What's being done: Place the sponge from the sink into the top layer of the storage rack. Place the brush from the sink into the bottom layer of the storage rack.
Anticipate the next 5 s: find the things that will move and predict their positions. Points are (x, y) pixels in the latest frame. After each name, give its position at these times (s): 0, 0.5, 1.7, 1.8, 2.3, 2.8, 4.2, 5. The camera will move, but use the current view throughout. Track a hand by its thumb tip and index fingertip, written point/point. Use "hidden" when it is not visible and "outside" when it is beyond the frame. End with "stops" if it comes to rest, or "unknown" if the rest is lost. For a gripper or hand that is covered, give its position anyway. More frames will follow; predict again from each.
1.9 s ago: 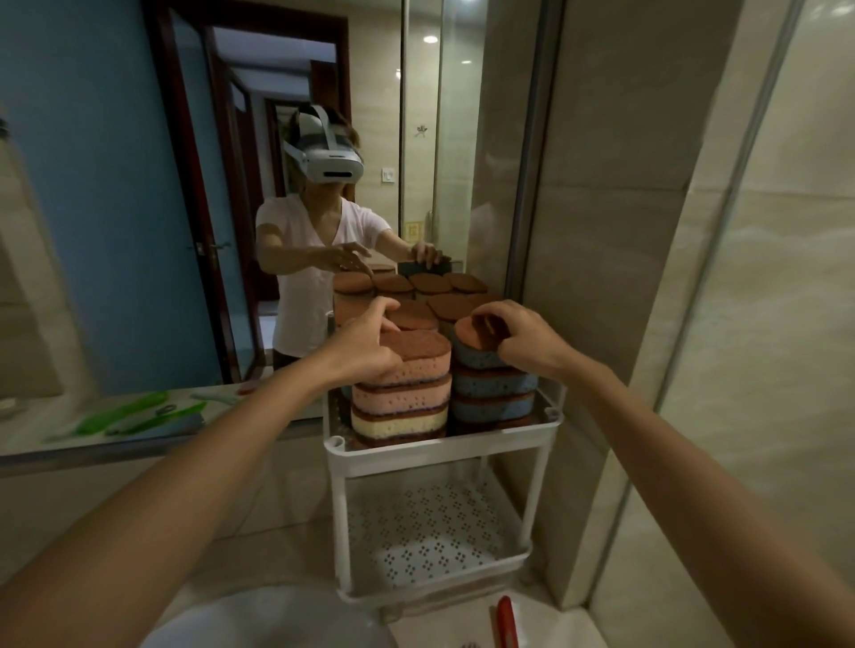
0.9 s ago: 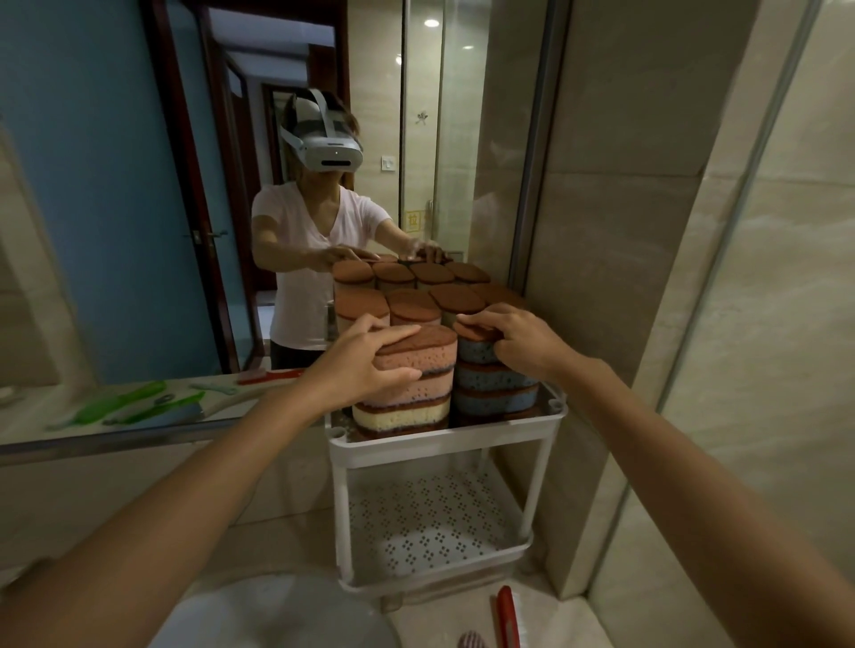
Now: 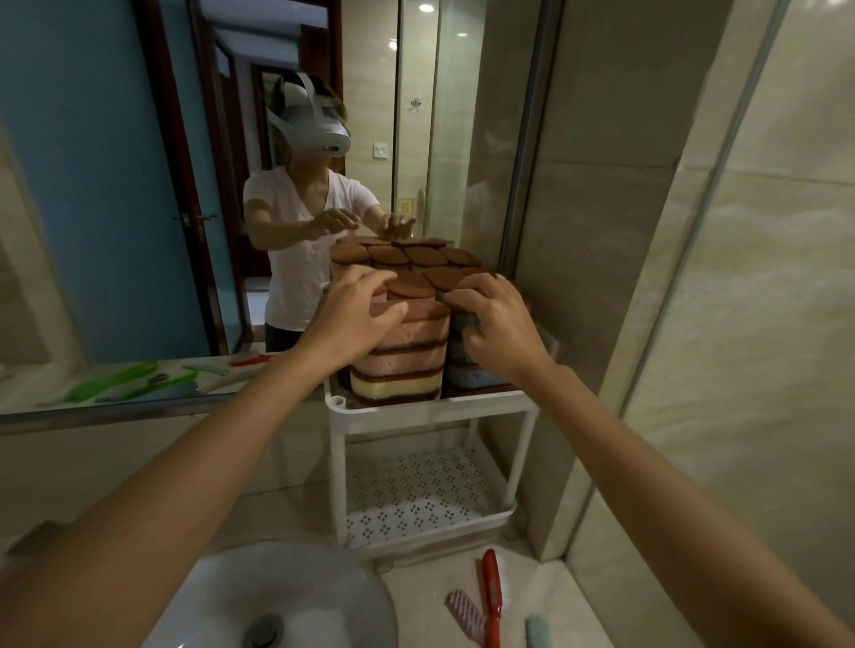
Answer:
red scrub brush: hidden outside outside outside outside (410, 498) (356, 490) (355, 496)
green scrub brush: hidden outside outside outside outside (474, 520) (380, 488) (380, 486)
left hand: (406, 297)/(398, 265) (297, 587)/(305, 569) outside outside outside (396, 521)/(420, 495) (374, 515)/(364, 513) (409, 584)/(423, 557)
right hand: (466, 320)/(447, 298) (354, 646)/(340, 620) outside outside (418, 613)/(429, 580) (444, 484)/(458, 473) (387, 497)/(387, 503) (481, 581)/(505, 585)

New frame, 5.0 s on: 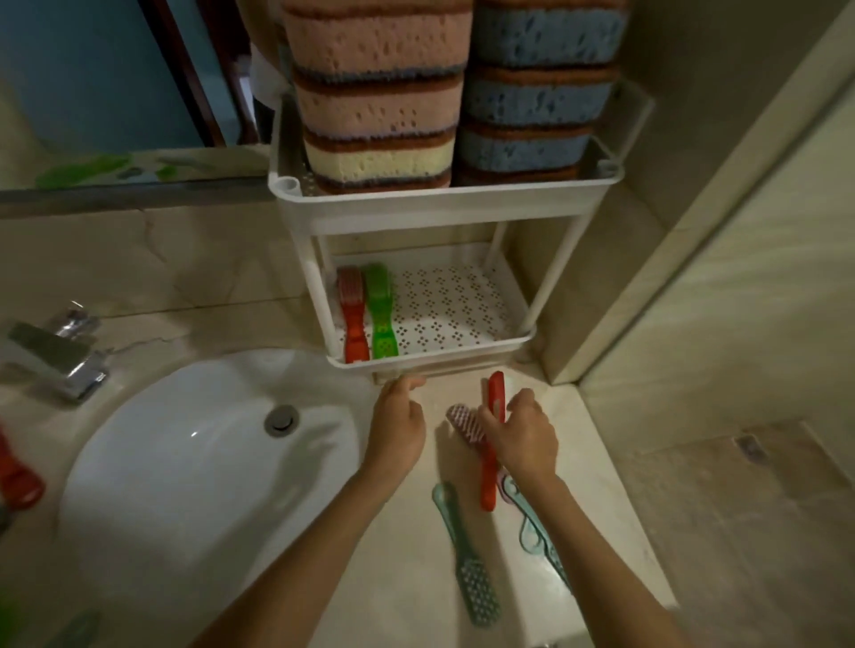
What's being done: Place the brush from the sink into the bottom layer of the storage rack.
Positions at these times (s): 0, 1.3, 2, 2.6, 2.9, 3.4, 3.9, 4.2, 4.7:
red scrub brush: (493, 440) outside outside (67, 558) (311, 475) (412, 313) stops
green scrub brush: outside outside outside (220, 435) (407, 401) (465, 297) (441, 302) (437, 309) (435, 307)
left hand: (404, 403)/(422, 379) outside outside (123, 514)/(113, 507) (330, 449)/(339, 443) (415, 309)/(421, 308) (400, 291)/(396, 285) (401, 265)/(405, 290) (394, 307)/(394, 306)
right hand: (484, 404)/(510, 408) (89, 600)/(99, 601) outside (254, 474)/(228, 483) (444, 459)/(431, 459) (487, 325)/(483, 322) (461, 311)/(453, 309) (453, 311)/(449, 310) (444, 324)/(439, 320)

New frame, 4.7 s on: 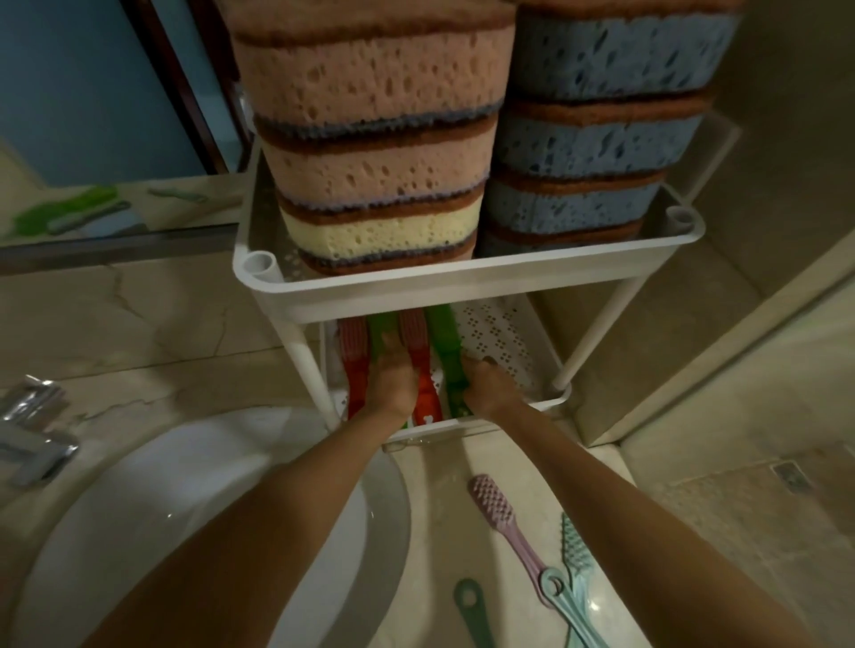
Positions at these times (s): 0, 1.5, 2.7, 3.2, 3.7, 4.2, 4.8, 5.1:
red scrub brush: hidden outside (134, 487) (474, 454) (489, 348) (481, 349) (479, 342) (479, 342)
green scrub brush: hidden outside outside (342, 536) (408, 423) (423, 385) (458, 356) (469, 350)
left hand: (404, 362)/(403, 359) outside outside (329, 539)/(342, 526) (399, 407)/(407, 419) (433, 382)/(415, 371) (452, 341)/(445, 323) (460, 340)/(457, 321)
right hand: (462, 381)/(455, 374) outside (143, 572)/(152, 555) (491, 544)/(489, 544) (512, 373)/(519, 372) (506, 380)/(505, 376) (466, 385)/(471, 377) (478, 385)/(494, 376)

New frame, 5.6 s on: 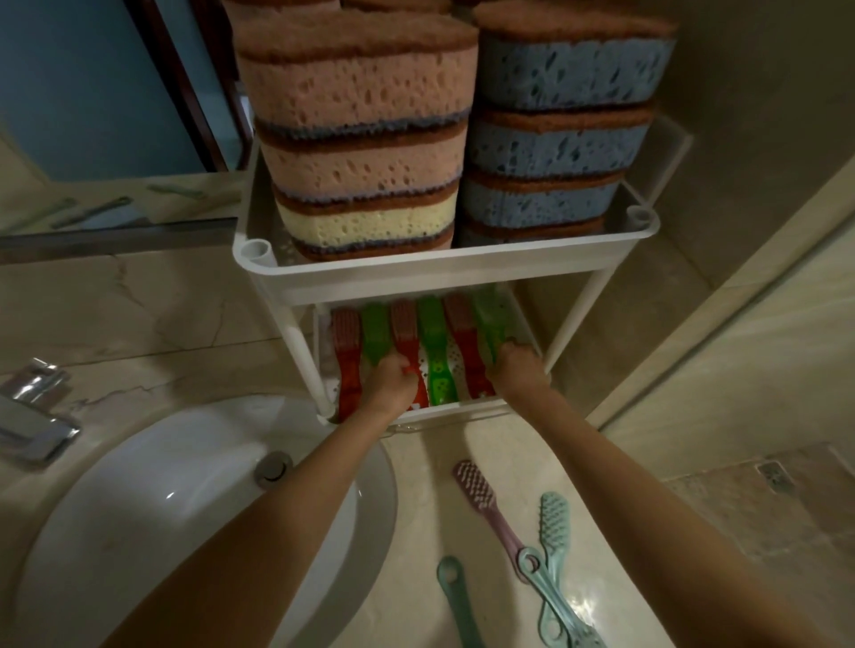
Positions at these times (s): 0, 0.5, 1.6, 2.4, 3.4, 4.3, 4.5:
slim teal brush: (460, 605) (460, 605) (409, 615) (348, 594) (308, 495) (300, 489) (308, 500)
slim teal brush: (557, 600) (557, 600) (557, 600) (577, 624) (455, 432) (399, 396) (396, 398)
left hand: (401, 370)/(411, 367) (400, 384)/(407, 372) (392, 609)/(390, 581) outside (305, 549)/(319, 536) (292, 527)/(307, 529) (303, 539)/(312, 540)
right hand: (494, 363)/(502, 356) (504, 377)/(500, 371) (434, 629)/(425, 625) (535, 591)/(542, 569) (485, 422)/(488, 401) (424, 384)/(435, 378) (423, 380)/(426, 380)

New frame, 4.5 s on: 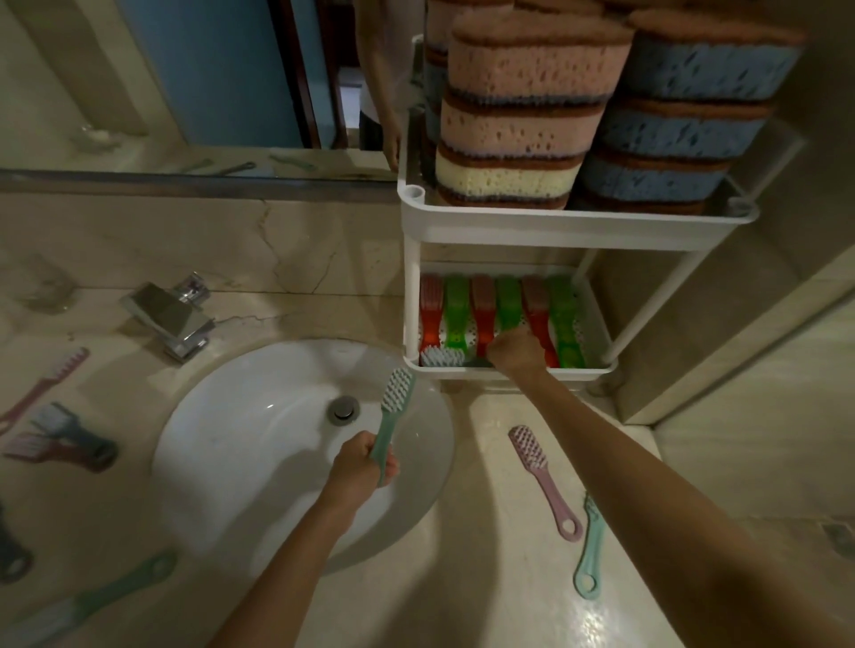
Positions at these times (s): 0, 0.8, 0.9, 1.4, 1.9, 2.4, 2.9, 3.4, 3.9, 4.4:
slim teal brush: (389, 424) (484, 379) (483, 366) (473, 312) (461, 342) stops
slim teal brush: (590, 546) (590, 546) (590, 546) (590, 546) (590, 546) (590, 546) (604, 524) (590, 498) (549, 484) (549, 377)
slim pink brush: (545, 481) (545, 481) (545, 481) (545, 481) (545, 481) (545, 481) (545, 481) (545, 480) (507, 468) (454, 432)
left hand: (381, 453)/(391, 454) (473, 418)/(473, 389) (466, 411)/(472, 401) (430, 382)/(441, 375) (415, 378)/(428, 375) (417, 392)/(428, 390) (474, 465)/(487, 469) (469, 476)/(483, 474) (494, 468)/(471, 445) (452, 408)/(438, 393)
right hand: (498, 344)/(498, 347) (478, 374)/(485, 382) (479, 362)/(487, 364) (474, 296)/(466, 297) (458, 324)/(451, 328) (483, 336)/(467, 331) (571, 523)/(615, 533) (575, 510)/(590, 516) (540, 508)/(548, 512) (537, 382)/(527, 378)

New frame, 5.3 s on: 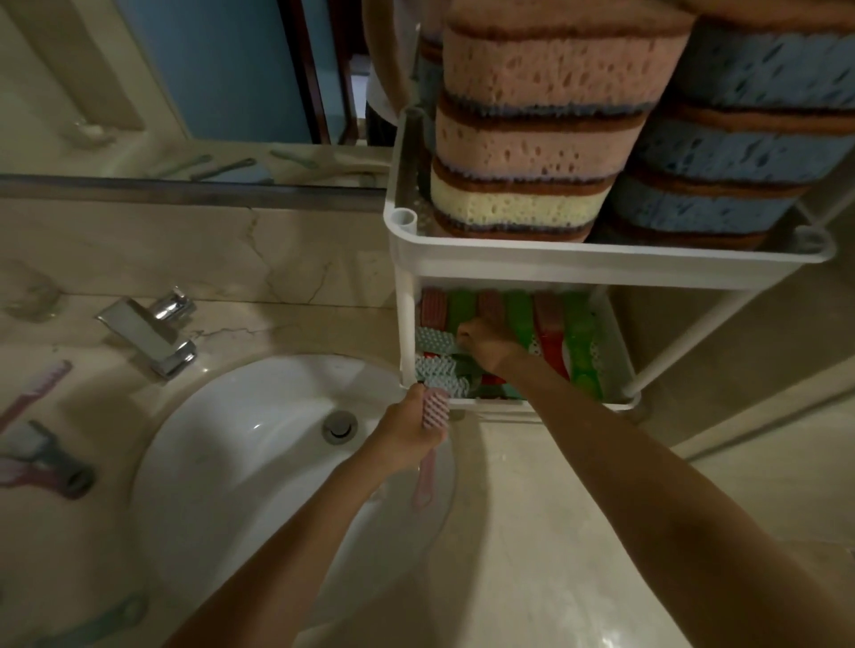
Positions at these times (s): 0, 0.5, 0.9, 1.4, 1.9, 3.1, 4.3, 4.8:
slim pink brush: (430, 446) (430, 448) (427, 453) (464, 426) (535, 367) (523, 391) (547, 410) hidden
left hand: (442, 425)/(439, 401) (436, 430)/(441, 406) (440, 435)/(438, 406) (458, 409)/(440, 394) (482, 368)/(480, 358) (444, 404)/(434, 379) (390, 437)/(394, 420) (64, 626)/(80, 610)
right hand: (457, 339)/(459, 344) (448, 347)/(434, 334) (454, 338)/(433, 336) (494, 379)/(475, 363) (543, 374)/(521, 355) (521, 380)/(516, 376) (460, 416)/(454, 389) (123, 626)/(114, 613)

